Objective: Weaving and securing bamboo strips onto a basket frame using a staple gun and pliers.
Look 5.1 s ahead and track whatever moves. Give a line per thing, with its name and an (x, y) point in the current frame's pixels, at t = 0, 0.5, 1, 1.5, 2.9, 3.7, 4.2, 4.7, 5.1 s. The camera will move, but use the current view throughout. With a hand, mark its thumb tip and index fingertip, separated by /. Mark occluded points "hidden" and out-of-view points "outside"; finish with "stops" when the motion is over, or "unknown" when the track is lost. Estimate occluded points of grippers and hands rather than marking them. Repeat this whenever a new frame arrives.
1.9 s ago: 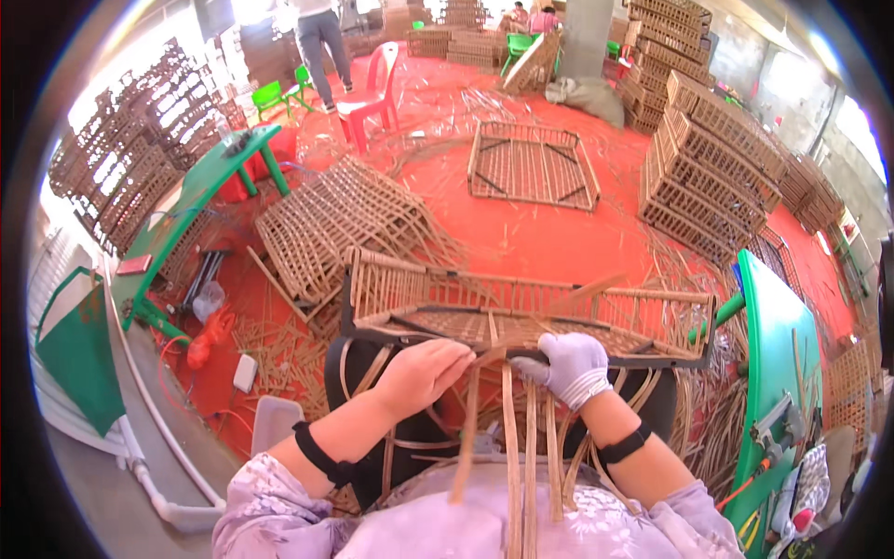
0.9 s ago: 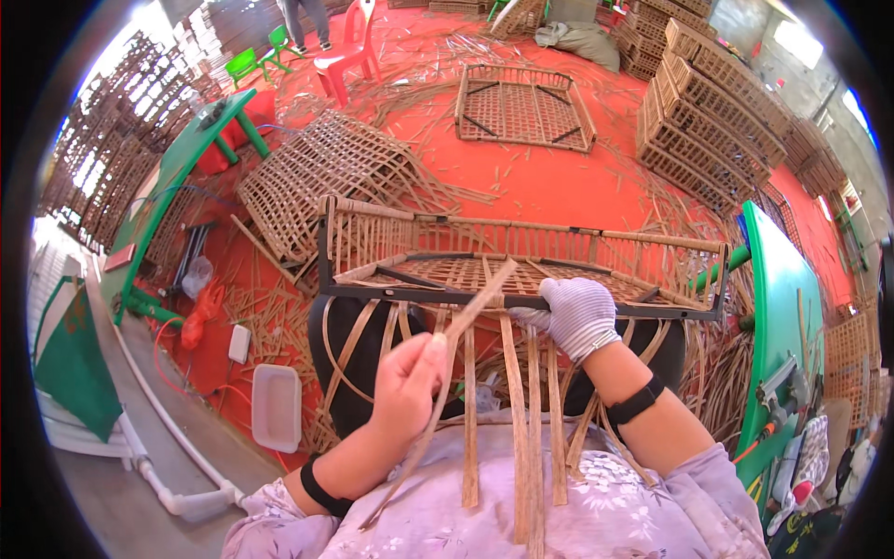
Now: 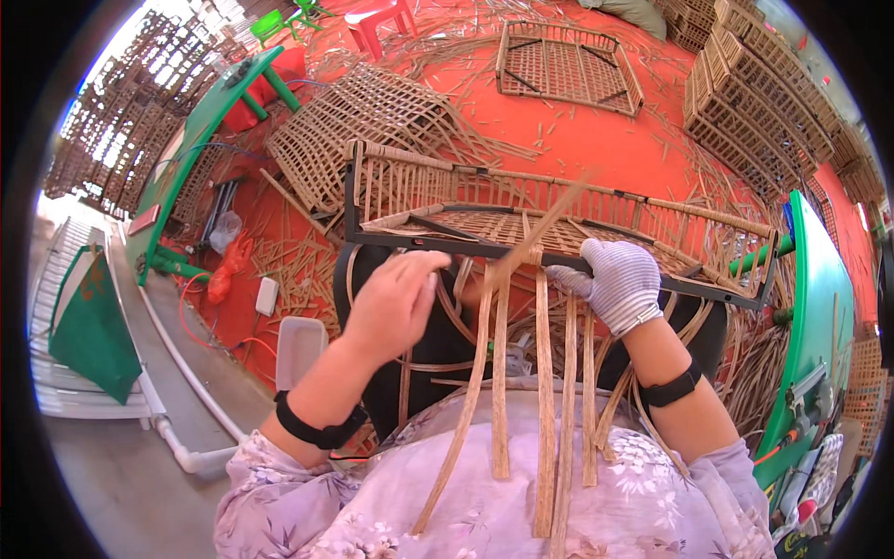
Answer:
left hand: (432, 278)/(445, 264) (431, 289)/(438, 257) (442, 253)/(447, 238) (423, 266)/(425, 307) (420, 271)/(419, 252) (405, 264)/(405, 295) (424, 270)/(425, 298) (362, 274)/(362, 250) (398, 268)/(406, 244)

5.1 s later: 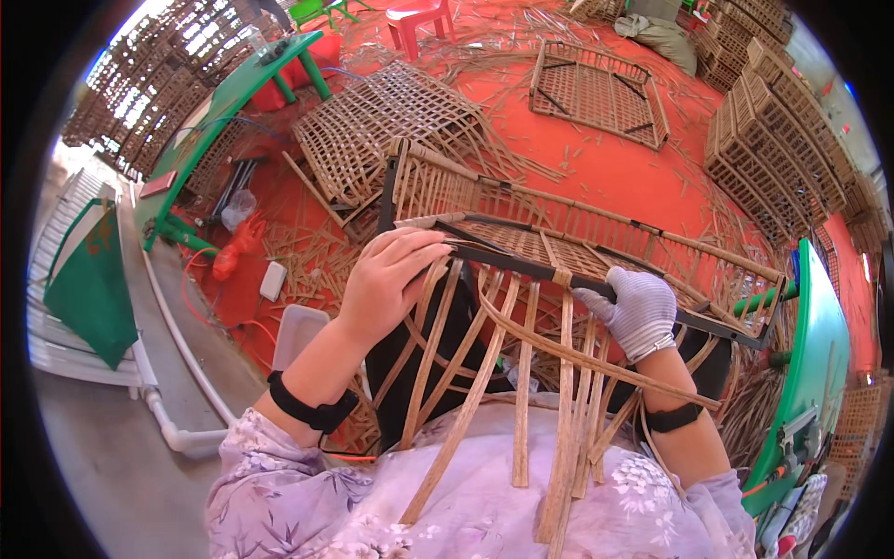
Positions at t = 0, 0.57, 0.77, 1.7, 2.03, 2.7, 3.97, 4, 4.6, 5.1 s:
woven basket with black metal frame: (573, 240) (573, 242) (577, 242) (573, 242) (570, 239) (603, 262) (674, 300) (674, 299) (709, 317) (709, 317)
long curled bamboo strip: hidden hidden hidden hidden hidden (304, 210) (452, 260) (443, 271) (515, 318) (466, 393)
left hand: (432, 271)/(445, 248) (444, 196)/(452, 227) (431, 243)/(433, 279) (364, 283)/(380, 256) (390, 282)/(397, 267) (338, 217)/(361, 240) (496, 264)/(529, 242) (489, 272)/(526, 250) (518, 329)/(543, 374) (550, 435)/(560, 354)
right hand: (576, 295)/(617, 296) (575, 297)/(616, 299) (575, 295)/(616, 297) (571, 296)/(610, 295) (574, 295)/(614, 296) (552, 293)/(592, 291) (700, 345)/(725, 334) (701, 344)/(724, 334) (592, 378)/(596, 351) (546, 381)/(553, 364)

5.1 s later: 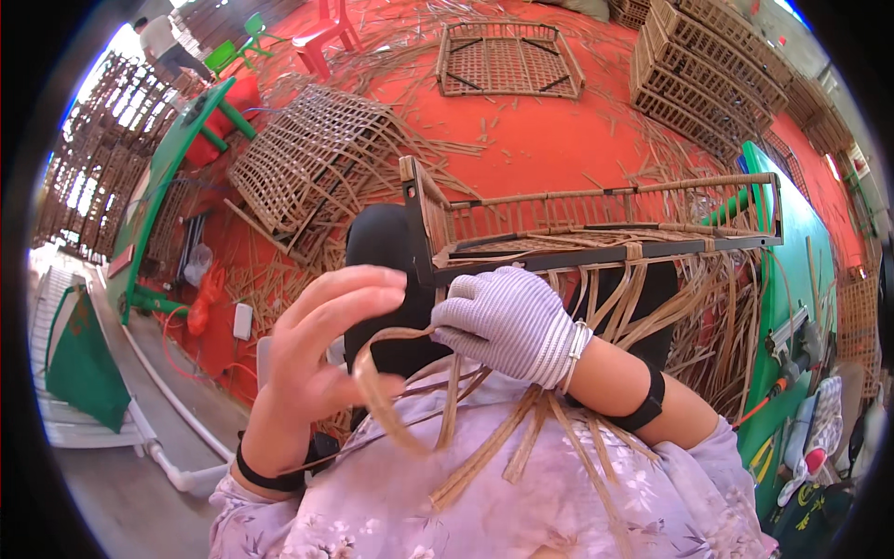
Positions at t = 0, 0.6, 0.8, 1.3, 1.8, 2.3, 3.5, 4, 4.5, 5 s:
woven basket with black metal frame: (594, 224) (578, 225) (580, 229) (582, 235) (583, 230) (590, 228) (585, 224) (587, 220) (598, 229) (627, 226)
long curled bamboo strip: (366, 366) (344, 352) (368, 235) (457, 173) (448, 162) (428, 160) (428, 177) (437, 178) (409, 217) (409, 214)
left hand: (401, 382)/(398, 303) (406, 312)/(436, 313) (376, 291)/(411, 328) (383, 258)/(387, 321) (381, 262)/(419, 308) (391, 196)/(411, 189) (389, 187)/(401, 169) (408, 181)/(415, 169) (374, 181)/(380, 152) (381, 186)/(393, 162)
right hand: (441, 339)/(449, 322) (471, 273)/(482, 243) (462, 289)/(488, 258) (464, 288)/(483, 262) (473, 283)/(484, 265) (470, 283)/(483, 269) (461, 282)/(481, 265) (455, 285)/(480, 267) (582, 267)/(602, 222) (816, 379)/(804, 383)

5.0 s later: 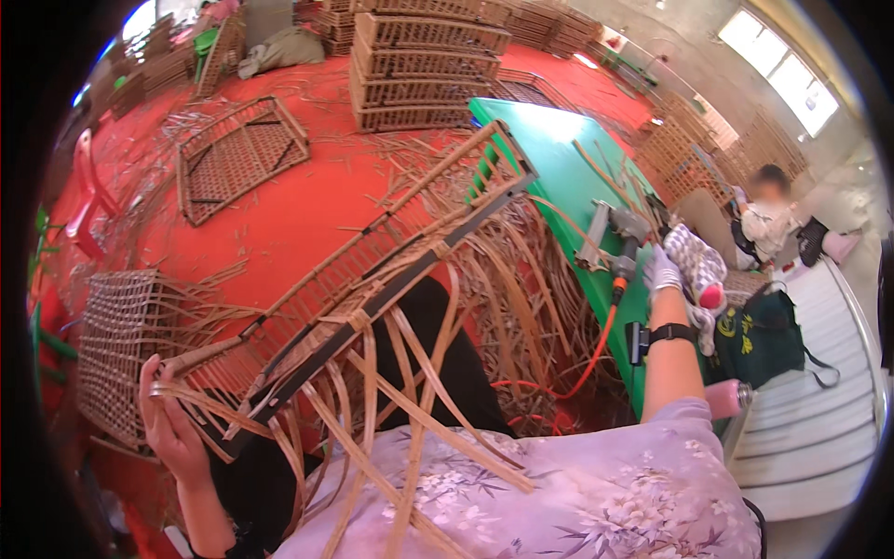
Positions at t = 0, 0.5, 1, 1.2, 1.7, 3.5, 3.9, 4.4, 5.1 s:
woven basket with black metal frame: (356, 286) (350, 291) (354, 285) (360, 276) (359, 264) (332, 301) (363, 273) (351, 283) (362, 271)
gray pneumatic staple gun: (615, 238) (601, 251) (615, 233) (636, 181) (425, 177) (224, 355) (474, 192) (609, 283) (626, 268)
long curled bamboo strip: (196, 400) (179, 371) (179, 357) (178, 354) (184, 344) (185, 341) (183, 356) (206, 392) (204, 399)
left hand: (162, 393)/(159, 363) (174, 382)/(170, 368) (181, 374)/(181, 365) (183, 374)/(183, 374) (187, 366)/(181, 359) (190, 366)/(188, 358) (188, 372)/(184, 367) (160, 378)/(158, 360) (150, 381)/(147, 360)
right hand: (657, 241)/(648, 251) (570, 219)/(561, 233) (614, 228)/(607, 237) (645, 196)/(640, 206) (451, 298)/(429, 218) (290, 406)/(267, 347) (485, 249)/(483, 228) (614, 269)/(610, 279) (648, 294)/(658, 296)

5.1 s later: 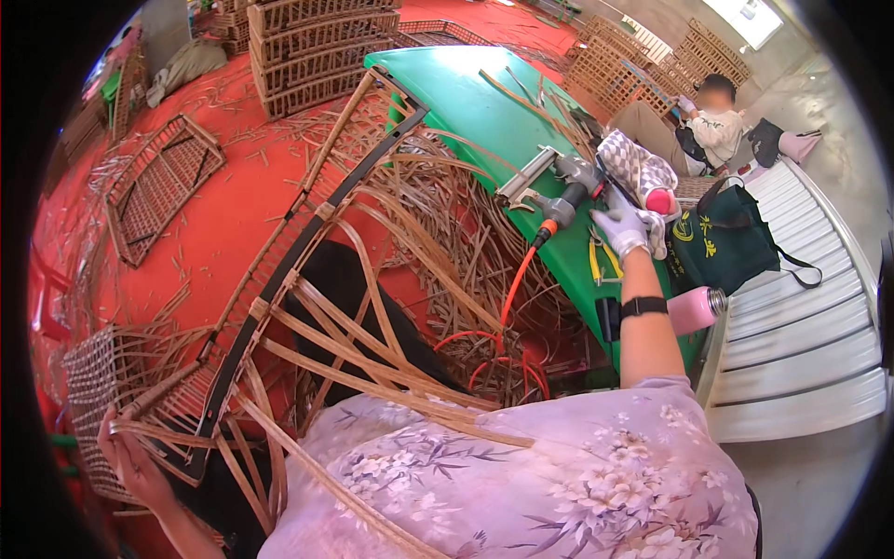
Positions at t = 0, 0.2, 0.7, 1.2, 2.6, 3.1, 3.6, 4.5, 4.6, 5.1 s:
woven basket with black metal frame: (279, 259) (276, 261) (275, 272) (275, 272) (266, 266) (260, 267) (260, 269) (260, 300) stops
yellow-handled pliers: (601, 254) (597, 248) (605, 224) (196, 439) (185, 380) (180, 387) (191, 380) (530, 156) (568, 154) (610, 214)
long curled bamboo strip: (156, 433) (158, 434) (136, 422) (136, 422) (136, 387) (126, 393) (115, 379) (191, 500) (202, 488) (199, 525)
left hand: (122, 434)/(114, 415) (125, 436)/(117, 416) (121, 464)/(100, 446) (277, 488)/(238, 448) (152, 439)/(141, 425) (146, 445)/(140, 435) (135, 436)/(134, 426) (194, 503)/(196, 498) (217, 518)/(220, 515) (204, 531)/(201, 523)
right hand: (590, 210)/(604, 211) (586, 258)/(622, 247) (605, 221)/(614, 229) (222, 463)/(208, 424) (208, 383)/(174, 345) (205, 386)/(163, 352) (213, 383)/(190, 351) (502, 162)/(519, 155) (541, 162)/(561, 160) (598, 223)/(626, 225)

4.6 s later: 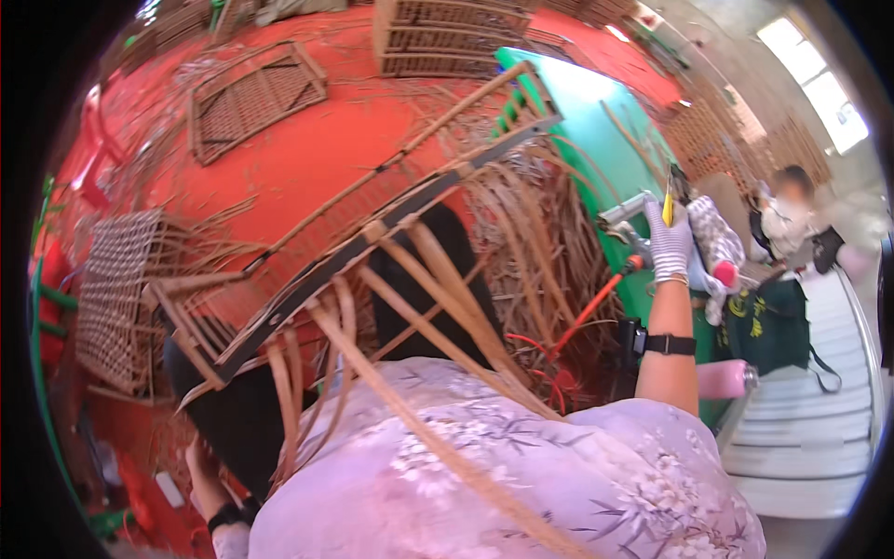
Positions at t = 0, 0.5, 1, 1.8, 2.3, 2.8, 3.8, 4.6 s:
woven basket with black metal frame: (356, 224) (356, 224) (356, 224) (356, 224) (356, 224) (356, 224) (343, 234) (313, 245)
yellow-handled pliers: (669, 204) (680, 271) hidden hidden hidden hidden hidden hidden
long curled bamboo strip: (196, 394) (180, 428) (162, 375) (199, 495) (192, 347) (148, 360) (99, 386) (146, 406)
left hand: (199, 429)/(202, 426) (182, 436)/(182, 427) (158, 430)/(167, 433) (164, 555)/(178, 538) unknown
right hand: (647, 202)/(660, 207) (667, 276)/(689, 286) (657, 210)/(676, 208) (297, 492)/(284, 484) (321, 228)/(316, 223) unknown

